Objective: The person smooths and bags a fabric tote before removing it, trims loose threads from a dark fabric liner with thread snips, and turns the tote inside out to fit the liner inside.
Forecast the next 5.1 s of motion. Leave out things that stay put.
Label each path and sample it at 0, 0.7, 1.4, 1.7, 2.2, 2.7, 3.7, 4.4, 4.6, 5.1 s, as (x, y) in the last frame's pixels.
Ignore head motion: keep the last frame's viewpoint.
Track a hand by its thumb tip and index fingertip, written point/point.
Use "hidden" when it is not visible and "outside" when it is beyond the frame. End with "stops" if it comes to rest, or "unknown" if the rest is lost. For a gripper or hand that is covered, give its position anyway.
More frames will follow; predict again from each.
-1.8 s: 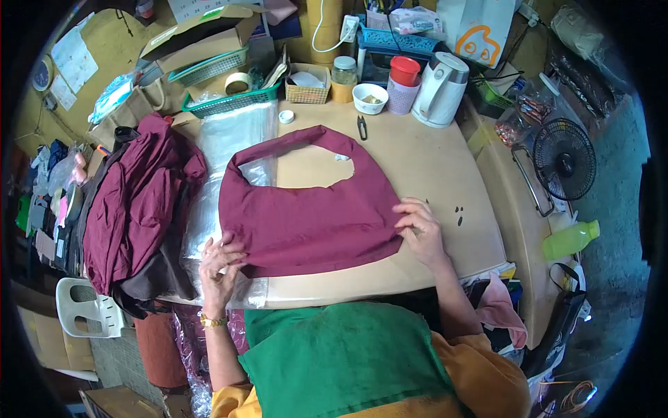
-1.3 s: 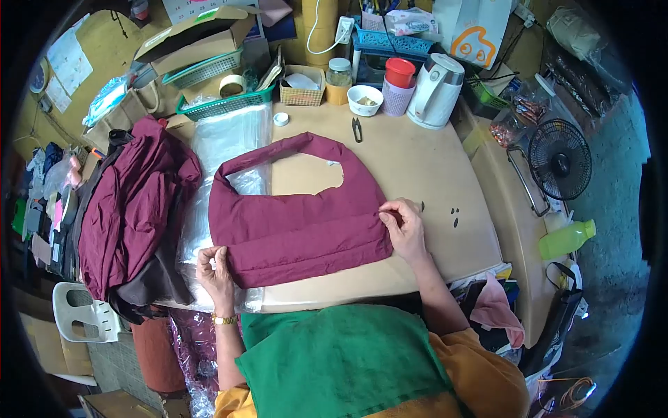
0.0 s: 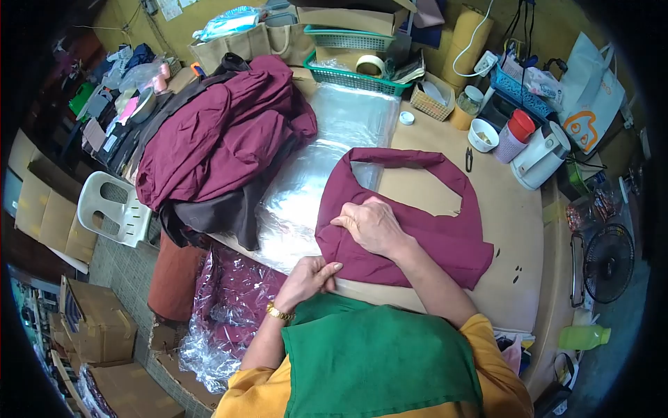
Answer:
maroon fabric tote bag: (409, 232) (410, 241) (405, 233) (403, 228) (399, 235) (398, 244) (407, 246) (412, 252) (408, 253) (408, 257)
small white cloth scrap: (446, 179) (446, 179) (446, 179) (446, 179) (446, 179) (446, 179) (446, 179) (441, 204) (428, 233) (417, 227)
left hand: (343, 269)/(332, 279) (353, 255)/(355, 252) (318, 255)/(323, 243) (316, 239)/(323, 222) (310, 247)/(319, 245) (286, 240)/(293, 212) (402, 259)/(398, 217) (419, 282)/(420, 243) stops
right hand: (335, 221)/(352, 221) (471, 285)/(474, 277) (476, 277)/(477, 276) (478, 273)/(478, 262) (481, 272)/(479, 267) (484, 268)/(488, 259) (456, 209)/(458, 201) (440, 200)/(441, 201) (431, 242)/(432, 240) (425, 232)/(423, 232)

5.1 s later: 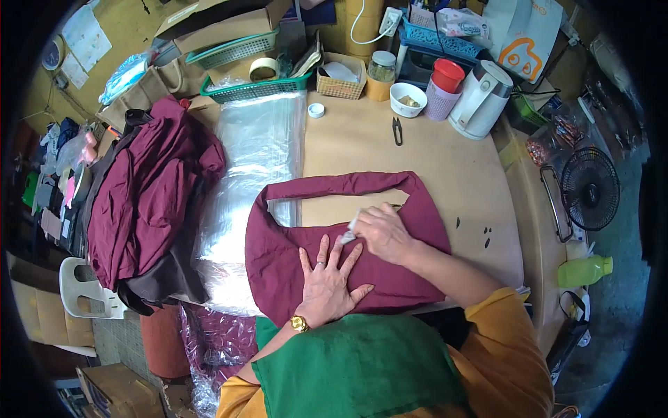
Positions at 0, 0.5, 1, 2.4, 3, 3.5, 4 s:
maroon fabric tote bag: (350, 265) (340, 266) (353, 267) (353, 268) (356, 276) stops
small white cloth scrap: (350, 232) (352, 225) (342, 236) (364, 211) (356, 212) (348, 232) (335, 239)
left hand: (372, 288)/(359, 246) (369, 287)/(354, 246) (376, 300)/(369, 257) (366, 290)/(356, 244) (352, 278)/(341, 248) stops
right hand: (362, 233)/(359, 234) (361, 221)/(359, 220) (352, 234)/(354, 235) (377, 212)/(379, 209) (365, 214)/(357, 208) (360, 233)/(358, 233) (346, 241)/(345, 242)

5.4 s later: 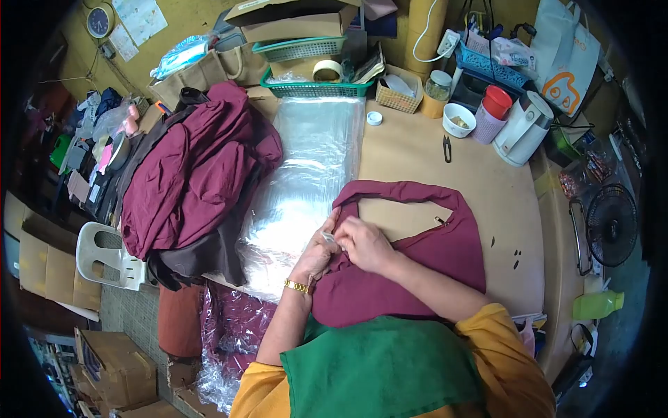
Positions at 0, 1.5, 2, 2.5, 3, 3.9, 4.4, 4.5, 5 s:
maroon fabric tote bag: (402, 275) (377, 270) (381, 264) (399, 254) (394, 240) (400, 252) (400, 251) (395, 252) (399, 249)
small white cloth scrap: (330, 240) (435, 161) (405, 123) stops
black thread snips: (447, 148) (447, 148) (447, 148) (447, 148) (447, 148) (447, 148) (430, 135) (422, 135) (422, 135)
left hand: (337, 252)/(337, 212) (421, 281)/(427, 252) (324, 205)/(326, 197) (387, 306)/(392, 257) (313, 273)/(314, 253) (271, 265)/(274, 258) (389, 301)/(397, 267) (324, 272)/(325, 238) (315, 271)/(303, 239)
right hand: (341, 239)/(342, 238) (452, 162)/(450, 164) (426, 214)/(426, 203) (433, 220)/(435, 210) (469, 269)/(470, 260) (496, 254)/(489, 245) (427, 152)/(436, 144) (414, 150)/(422, 140) (336, 295)/(338, 277)

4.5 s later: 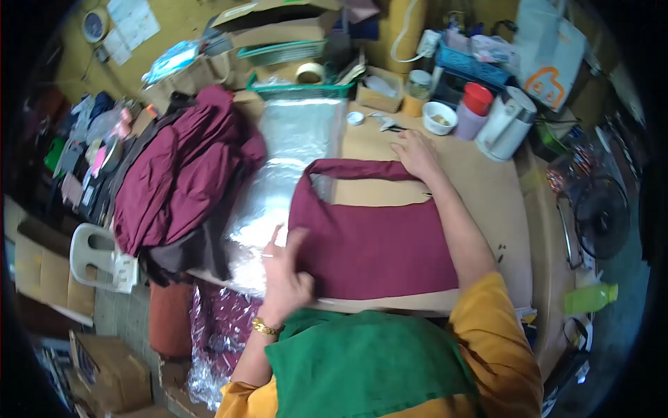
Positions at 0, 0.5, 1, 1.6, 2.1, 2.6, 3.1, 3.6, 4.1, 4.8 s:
maroon fabric tote bag: (371, 245) (381, 240) (382, 239) (383, 236) (393, 227) stops
clear plastic bag: hidden hidden hidden hidden (260, 240) (262, 235) (268, 227) (266, 228) (272, 222) (268, 222)
left hand: (302, 264)/(301, 230) (295, 265)/(284, 234) (294, 254)/(295, 259) (291, 255)/(284, 240) (244, 234)/(238, 233) (257, 237)/(239, 210) (254, 203)/(252, 204) (263, 202)/(263, 203) (260, 207)/(262, 201) (242, 222)/(232, 202)
right hand: (392, 147)/(400, 137) (315, 288)/(316, 270) (312, 279)/(310, 244) (307, 304)/(298, 257) (262, 250)/(265, 238) (270, 220)/(271, 211) (266, 266)/(255, 258) (270, 292)/(259, 281) (266, 252)/(256, 224) (255, 243)/(246, 220)

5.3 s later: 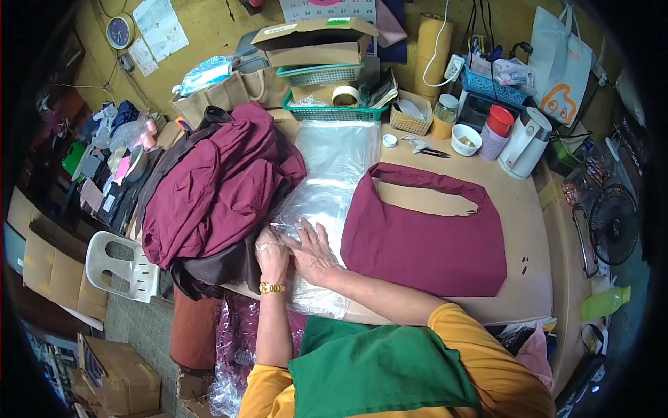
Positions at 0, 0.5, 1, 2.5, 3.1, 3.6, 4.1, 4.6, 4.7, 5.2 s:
clear plastic bag: (308, 240) (307, 240) (304, 251) (390, 296) (423, 289) (418, 292) (418, 289) (426, 279) (428, 284) (424, 278)
left hand: (278, 232)/(274, 231) (277, 235)/(273, 232) (280, 262)/(284, 256) (428, 261)/(422, 232) (440, 253)/(433, 257) (434, 269)/(426, 269) (419, 251)/(410, 262) (364, 225)/(365, 241) (386, 238)/(378, 253) (350, 215)/(357, 241)
right hand: (297, 256)/(286, 233) (295, 252)/(285, 231) (284, 256)/(285, 225) (426, 251)/(422, 253) (463, 249)/(468, 243) (466, 250)/(472, 249) (483, 245)/(483, 248) (508, 236)/(505, 241) (523, 234)/(521, 235) (514, 232)/(510, 237)

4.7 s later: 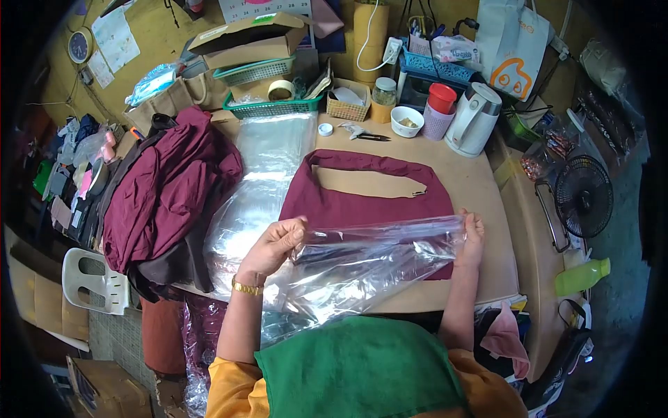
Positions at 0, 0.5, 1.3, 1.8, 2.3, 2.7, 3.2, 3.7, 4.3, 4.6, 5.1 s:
clear plastic bag: (357, 270) (351, 263) (327, 271) (343, 265) (347, 262) (338, 256) (311, 259) (322, 260) (334, 227) (318, 166) (339, 170)
left hand: (296, 224)/(294, 240) (262, 205)/(272, 229) (231, 192)/(250, 205) (306, 260)/(313, 249) (281, 258)/(286, 257) (271, 244)/(273, 243) (222, 205)/(234, 208) (227, 219)/(240, 225) (206, 218)/(208, 210) (329, 233)/(315, 203) (376, 241)/(356, 210)
right hand: (470, 212)/(467, 213) (458, 209)/(454, 215) (413, 270)/(417, 274) (461, 208)/(449, 226) (448, 225)/(444, 237) (429, 224)/(426, 240) (396, 290)/(395, 283) (420, 274)/(413, 275) (468, 229)/(446, 207) (388, 253)/(390, 224) (398, 255)/(411, 230)

